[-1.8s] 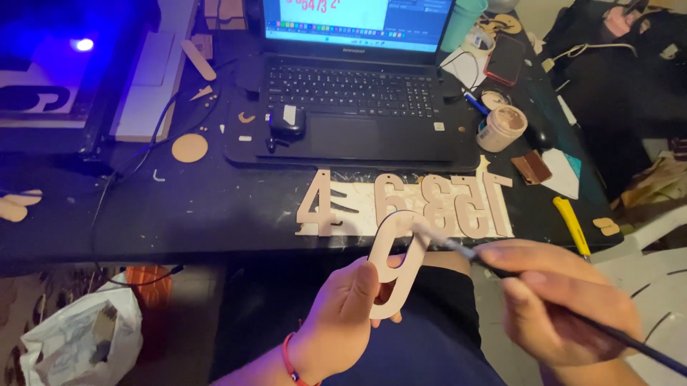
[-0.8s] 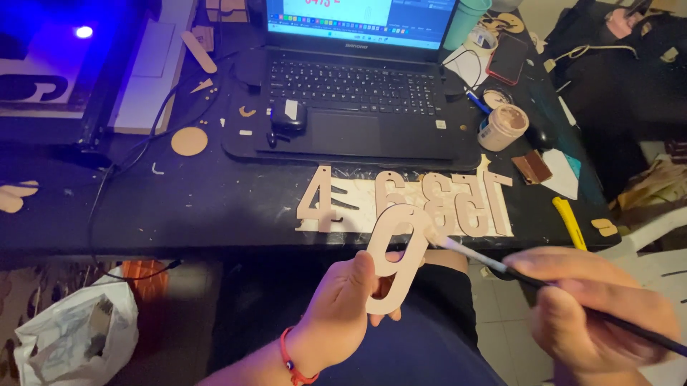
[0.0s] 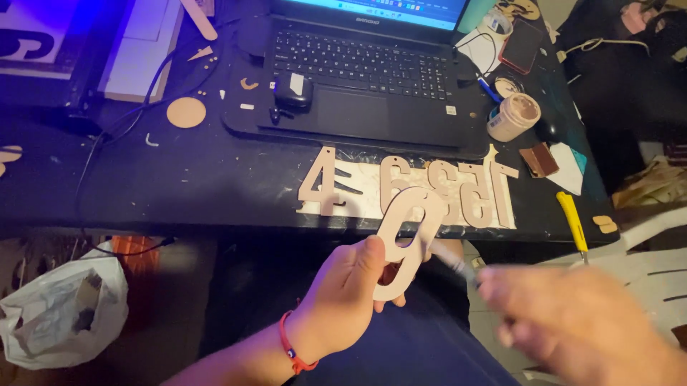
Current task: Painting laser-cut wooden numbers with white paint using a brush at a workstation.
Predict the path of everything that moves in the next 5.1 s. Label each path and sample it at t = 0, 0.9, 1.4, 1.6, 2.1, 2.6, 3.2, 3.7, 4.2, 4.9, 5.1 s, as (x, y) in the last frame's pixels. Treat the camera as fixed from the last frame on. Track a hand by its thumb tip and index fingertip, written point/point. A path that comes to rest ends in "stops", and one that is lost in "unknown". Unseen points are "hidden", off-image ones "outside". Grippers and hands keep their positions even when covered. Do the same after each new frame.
wooden number 9 cutout: (408, 247) (396, 233) (390, 219) (393, 223) (338, 227) (303, 225) (312, 227) (303, 231) (315, 233) (387, 195) (380, 196)
black-handled paintbrush: (515, 303) (519, 298) (501, 301) (474, 330) (584, 81) (573, 85) (597, 91) (571, 82) (644, 100) (540, 285) (519, 286)
left hand: (372, 238)/(401, 297) (364, 222)/(389, 255) (364, 214)/(370, 245) (367, 220)/(372, 235) (328, 236)/(332, 226) (299, 238)/(291, 231) (310, 243)/(302, 232) (302, 246)/(294, 238) (311, 245)/(305, 242) (371, 205)/(362, 219) (363, 205)/(353, 221)
right hand: (525, 340)/(500, 317) (515, 333)/(511, 307) (491, 325)/(494, 298) (487, 350)/(472, 323) (577, 80)/(584, 77) (577, 76)/(580, 75) (604, 82)/(613, 80) (555, 80)/(565, 86) (664, 83)/(655, 96) (556, 295)/(533, 267) (513, 295)/(540, 290)

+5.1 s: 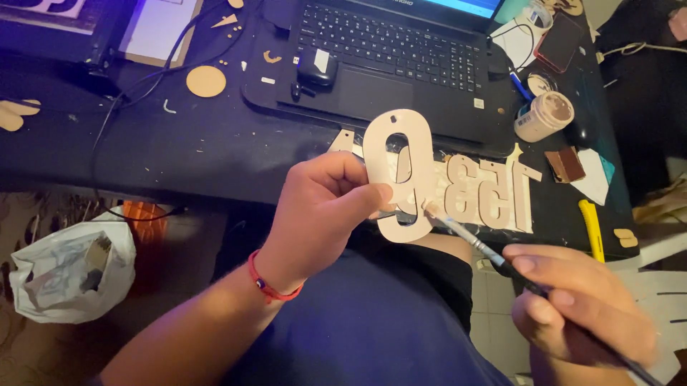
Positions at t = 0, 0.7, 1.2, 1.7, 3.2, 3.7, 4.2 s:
wooden number 9 cutout: (401, 184) (393, 181) (374, 161) (382, 165) (389, 174) stops
black-handled paintbrush: (539, 292) (527, 296) (528, 290) (534, 297) (502, 298) (489, 298) (527, 302)
left hand: (383, 192)/(371, 208) (376, 187)/(366, 203) (371, 186)/(376, 180) (388, 186)/(389, 185) (392, 193)/(398, 203) stops
right hand: (531, 301)/(562, 299) (527, 309)/(547, 302) (524, 295)/(555, 301) (526, 306)/(556, 307) (495, 314)/(520, 306) (493, 319)/(517, 314) (522, 321)/(554, 317)

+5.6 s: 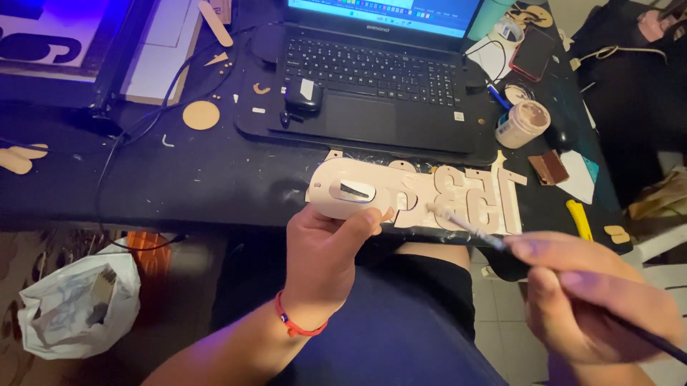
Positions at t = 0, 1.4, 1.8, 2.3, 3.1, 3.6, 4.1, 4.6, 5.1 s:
wooden number 9 cutout: (374, 193) (385, 216) (390, 235) (391, 245) (390, 254) (394, 260) (396, 260) (398, 267) (398, 261)
black-handled paintbrush: (553, 273) (548, 248) (552, 256) (547, 264) (557, 259) (543, 285) (539, 268) (527, 243) (543, 299)
left hand: (375, 211)/(381, 225) (373, 237)/(378, 245) (375, 256)/(371, 270) (375, 264)/(379, 270) (377, 272)/(384, 275) (378, 275)/(385, 282) (381, 275)/(387, 278) (382, 282)/(387, 289) (383, 277)/(376, 289)
right hand: (535, 267)/(541, 279) (549, 264)/(581, 261) (574, 260)/(590, 250) (569, 272)/(575, 280) (604, 260)/(615, 274) (567, 266)/(571, 268) (562, 284)/(564, 282) (566, 252)/(554, 249) (552, 322)/(565, 317)

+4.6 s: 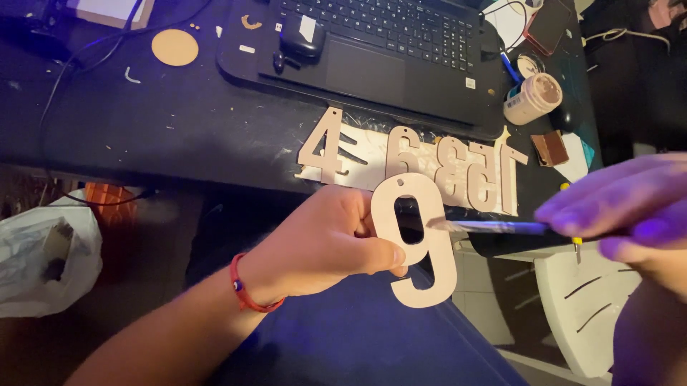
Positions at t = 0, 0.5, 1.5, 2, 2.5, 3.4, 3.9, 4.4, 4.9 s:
wooden number 9 cutout: (414, 244) (414, 238) (411, 236) (410, 231) (403, 202) (399, 183) stops
black-handled paintbrush: (558, 228) (565, 287) (548, 268) (551, 274) (565, 314) (521, 319) (545, 301) (556, 292) (505, 304)
left hand: (396, 259)/(398, 268) (396, 254)/(387, 267) (398, 253)/(368, 259) (397, 247)/(390, 252) (394, 224)/(391, 226) (392, 204)/(396, 202) (396, 204)/(400, 199) stops
right hand: (603, 241)/(588, 237) (574, 312)/(585, 307) (559, 287)/(569, 289) (569, 296)/(557, 284) (612, 341)/(569, 306) (548, 339)/(540, 319) (552, 325)/(554, 311) (561, 312)/(586, 308) (520, 322)/(516, 323)

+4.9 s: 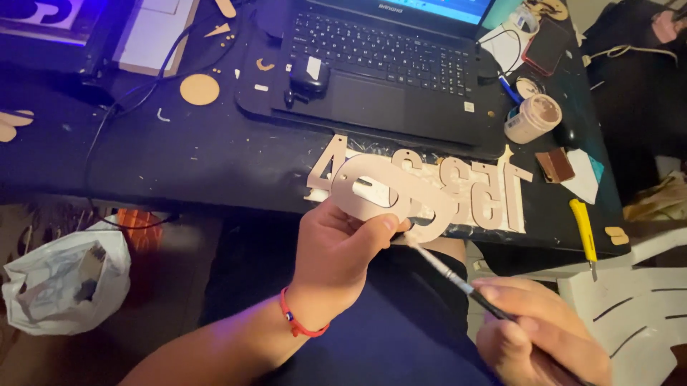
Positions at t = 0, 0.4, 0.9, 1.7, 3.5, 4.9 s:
wooden number 9 cutout: (396, 200) (395, 199) (402, 205) (414, 251) (384, 223) (392, 233)
black-handled paintbrush: (497, 312) (495, 311) (537, 314) (431, 224) (628, 213) (529, 278)
left hand: (389, 221)/(396, 212) (389, 221)/(394, 205) (398, 230)/(398, 223) (385, 238)/(380, 238) (365, 266)/(350, 189) (373, 279)/(367, 196)
right hand: (510, 329)/(510, 332) (510, 327)/(519, 328) (592, 356)/(569, 336) (440, 236)/(438, 236) (667, 237)/(656, 232) (549, 284)/(557, 272)

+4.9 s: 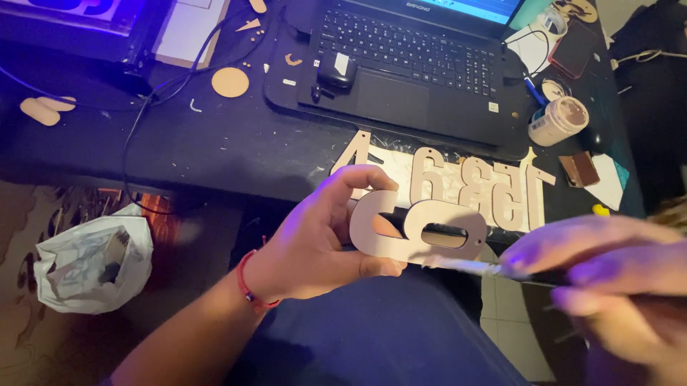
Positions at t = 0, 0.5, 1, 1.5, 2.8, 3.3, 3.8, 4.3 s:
wooden number 9 cutout: (415, 229) (419, 244) (424, 245) (424, 245) (419, 243) (421, 242) (418, 240) (405, 229)
black-handled paintbrush: (553, 279) (555, 241) (558, 225) (565, 233) (565, 248) (552, 263) (571, 260) (598, 252)
left hand: (395, 273)/(391, 193) (397, 283)/(398, 204) (400, 283)/(400, 209) (392, 282)/(392, 200) (401, 282)/(395, 210) (401, 282)/(398, 212) (402, 281)/(394, 206) (395, 273)/(379, 201)
right hand: (573, 285)/(582, 274) (560, 252)/(579, 240) (542, 228)/(563, 224) (570, 248)/(603, 237) (547, 259)/(576, 264) (535, 267)/(562, 273) (537, 261)/(564, 256) (581, 261)/(600, 253)

